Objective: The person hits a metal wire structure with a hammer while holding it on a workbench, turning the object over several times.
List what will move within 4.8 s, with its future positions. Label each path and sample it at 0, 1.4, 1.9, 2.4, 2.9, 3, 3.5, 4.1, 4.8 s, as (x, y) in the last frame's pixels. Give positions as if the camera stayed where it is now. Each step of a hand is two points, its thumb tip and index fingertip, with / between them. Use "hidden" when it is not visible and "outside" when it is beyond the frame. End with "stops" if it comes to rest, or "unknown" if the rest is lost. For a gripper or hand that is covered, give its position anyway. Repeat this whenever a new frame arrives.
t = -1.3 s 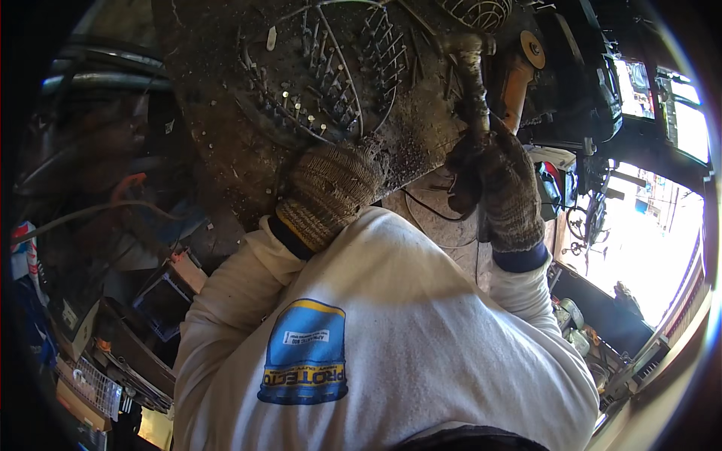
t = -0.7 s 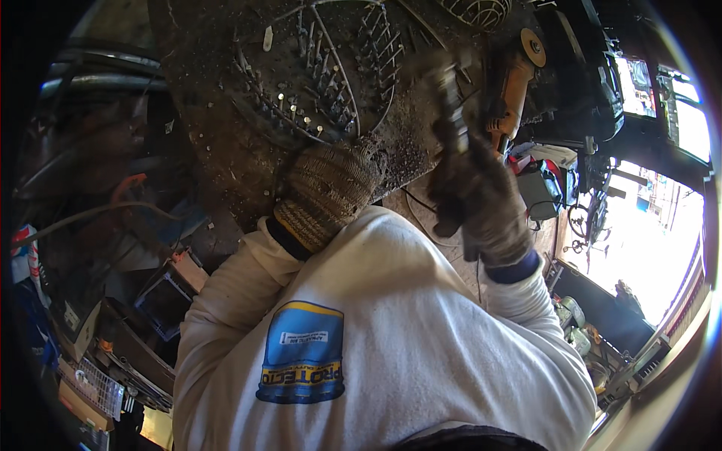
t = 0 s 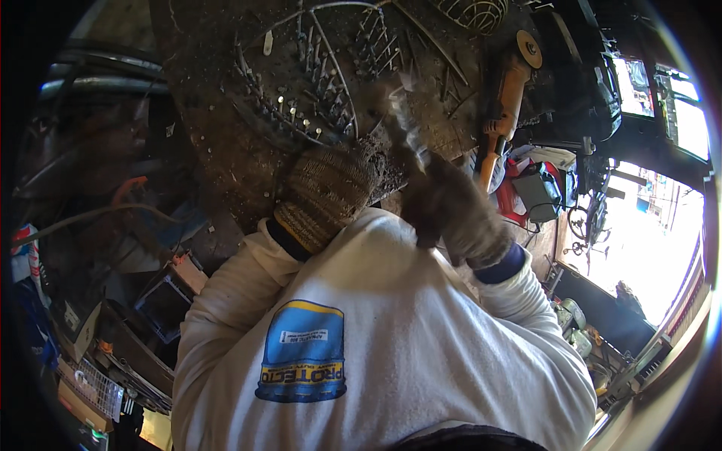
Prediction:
ball-peen hammer with metal handle: (415, 149) (427, 139) (439, 144) (416, 148) (410, 141) (403, 134) (421, 130) (395, 133) (423, 128)
left hand: (352, 165)/(331, 144) (357, 176)/(359, 148) (338, 154)/(327, 137) (342, 164)/(337, 143) (341, 157)/(324, 147) (338, 155)/(320, 148) (277, 137)/(269, 107) (210, 72)/(213, 57) (231, 67)/(229, 53)
right hand: (433, 168)/(406, 174) (435, 155)/(405, 136) (429, 159)/(402, 135) (440, 159)/(411, 138) (411, 160)/(387, 143) (400, 153)/(378, 138) (417, 149)/(392, 133) (386, 151)/(373, 139) (411, 153)/(386, 115)

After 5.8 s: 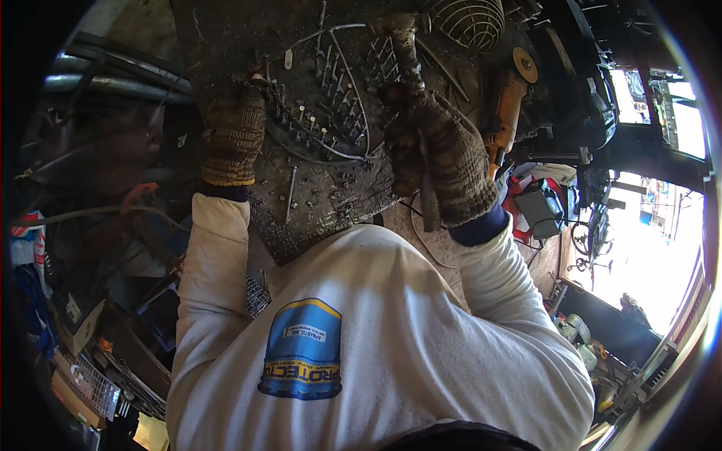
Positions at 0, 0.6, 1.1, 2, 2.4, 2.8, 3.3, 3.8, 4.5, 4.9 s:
ball-peen hammer with metal handle: (416, 99) (418, 97) (425, 133) (433, 166) (398, 137) (378, 129) (472, 137) (408, 139) (454, 130) (467, 133)
curved metal wire frame: (329, 90) (328, 90) (325, 91) (317, 84) (303, 81) (303, 82) (293, 55) (192, 166) (189, 173) (192, 173)
left hand: (261, 85)/(255, 66) (252, 82)/(251, 65) (255, 89)/(244, 65) (223, 90)/(227, 77) (213, 97)/(214, 78) (222, 87)/(225, 67) (142, 63)/(155, 49) (147, 151)/(163, 159) (133, 194)/(156, 159) (133, 215)/(157, 160)
right hand: (413, 110)/(391, 119) (417, 107)/(386, 114) (406, 151)/(392, 129) (426, 161)/(420, 159) (381, 140)/(380, 137) (356, 137)/(358, 127) (470, 175)/(438, 108) (419, 133)/(382, 134) (472, 131)/(433, 118) (488, 136)/(441, 119)

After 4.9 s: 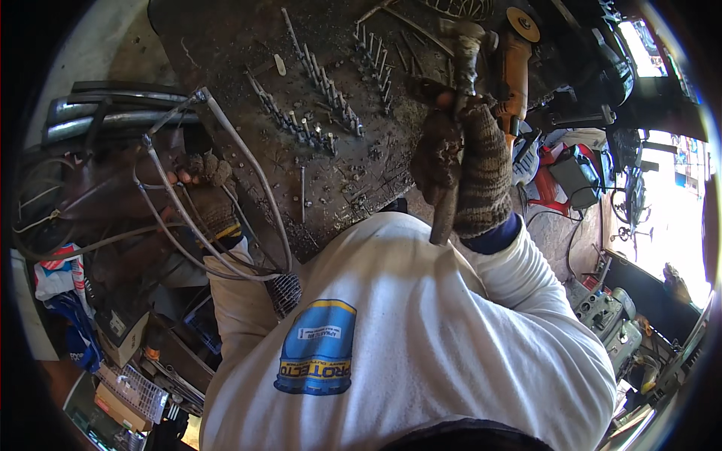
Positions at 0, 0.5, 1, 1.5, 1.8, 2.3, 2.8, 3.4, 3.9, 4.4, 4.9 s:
ball-peen hammer with metal handle: (463, 107) (387, 133) (418, 125) (411, 117) (379, 120) (434, 93) (420, 101) (378, 90) (392, 86) (416, 73) (445, 114)
curved metal wire frame: (211, 186) (212, 185) (215, 186) (215, 186) (220, 186) (221, 185) (220, 188) (231, 186) (234, 185) (234, 184) (225, 190)
left hand: (163, 232)/(177, 179) (168, 175)/(183, 182) (170, 175)/(185, 184) (168, 175)/(186, 182) (168, 177)/(183, 183) (170, 175)/(185, 183) (168, 181)/(182, 183) (171, 212)/(182, 175) (176, 234)/(182, 176) (173, 199)/(187, 177) (170, 181)/(185, 182)
right hand: (484, 106)/(433, 96) (391, 128)/(361, 145) (433, 118)/(387, 115) (420, 112)/(383, 121) (386, 107)/(359, 123) (445, 78)/(408, 90) (435, 84)/(396, 97) (368, 92)/(358, 106) (389, 85)/(369, 104) (407, 73)/(378, 87) (455, 130)/(420, 125)

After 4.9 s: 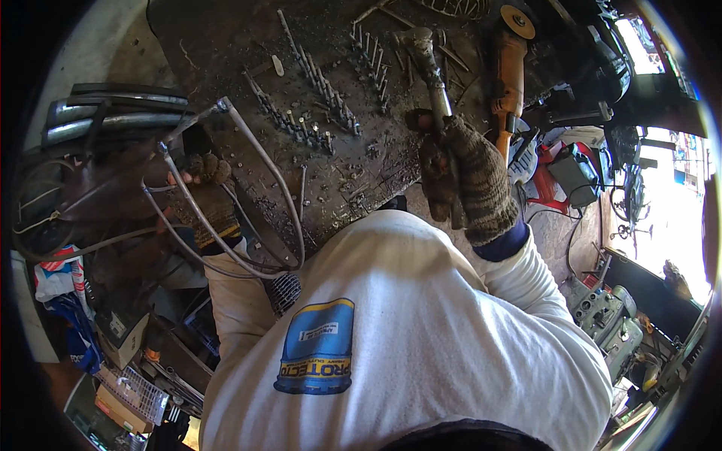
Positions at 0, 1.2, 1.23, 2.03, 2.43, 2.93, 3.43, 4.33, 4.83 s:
ball-peen hammer with metal handle: (441, 110) (454, 121) (451, 118) (455, 107) stops
curved metal wire frame: (224, 189) (224, 151) (231, 143) (305, 85) (311, 80) (312, 78) (316, 76) (314, 84) (312, 88)
left hand: (170, 181)/(185, 182) (152, 171)/(168, 174) (155, 162)/(169, 166) (202, 96)/(213, 88) (219, 84)/(225, 93) (216, 91)/(221, 96) (217, 84)/(219, 86) (225, 85)/(217, 91) (237, 85)/(221, 94)
right hand: (451, 126)/(416, 122) (445, 141)/(459, 118) (446, 138)/(459, 115) (387, 139)/(389, 121) (384, 127)/(383, 115) (385, 129)/(390, 117) (381, 126)/(386, 124) (370, 131)/(375, 128) (368, 135)/(374, 132)

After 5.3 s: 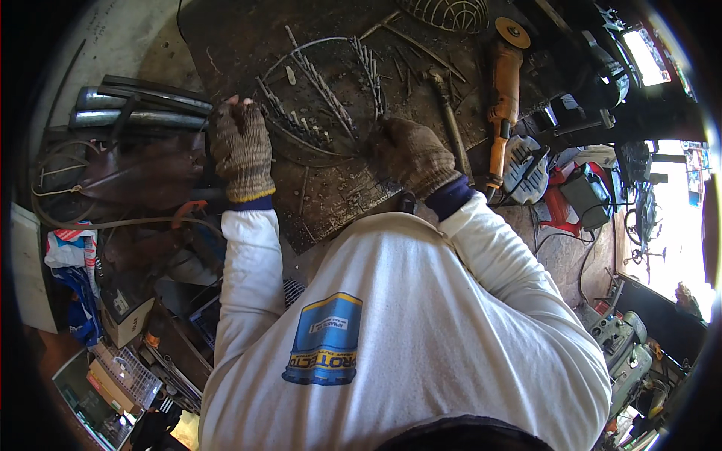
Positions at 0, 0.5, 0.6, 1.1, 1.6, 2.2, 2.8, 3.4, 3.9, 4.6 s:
left hand: (251, 101)/(237, 103) (320, 158)/(267, 130) (324, 159)/(271, 128) (320, 163)/(275, 128) (261, 193)/(266, 197) (268, 198)/(266, 203) (308, 212)/(292, 194) (316, 203)/(308, 182) (297, 145)/(241, 104) (304, 147)/(246, 103)
right hand: (372, 142)/(380, 138) (364, 148)/(385, 125) (364, 149)/(383, 127) (370, 148)/(384, 131) (384, 143)/(396, 122) (376, 149)/(391, 112) (369, 151)/(382, 130) (375, 149)/(388, 124) (379, 150)/(392, 125) (372, 153)/(383, 134)

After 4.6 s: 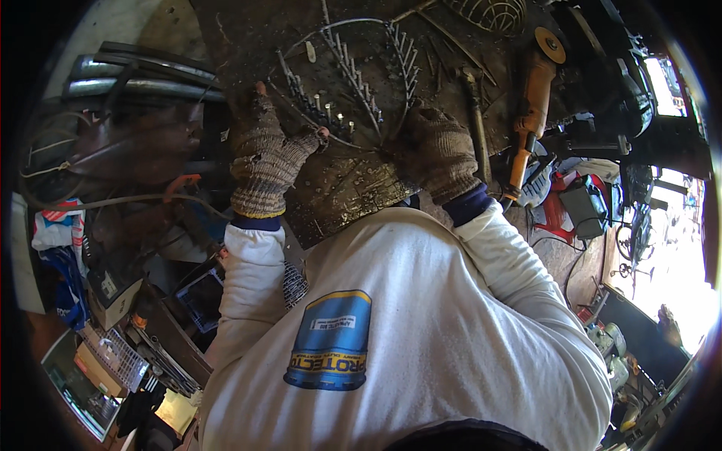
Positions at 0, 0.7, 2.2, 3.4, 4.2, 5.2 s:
curved metal wire frame: (341, 83) (338, 78) (343, 59) (347, 78) stops
left hand: (316, 132)/(256, 80) (300, 109)/(261, 69) (253, 71)/(248, 60) (289, 88)/(272, 68) (304, 108)/(270, 66) (294, 105)/(261, 65)
right hand: (390, 147)/(403, 127) (385, 132)/(401, 130) (400, 125)/(403, 120) (403, 132)/(409, 127) stops

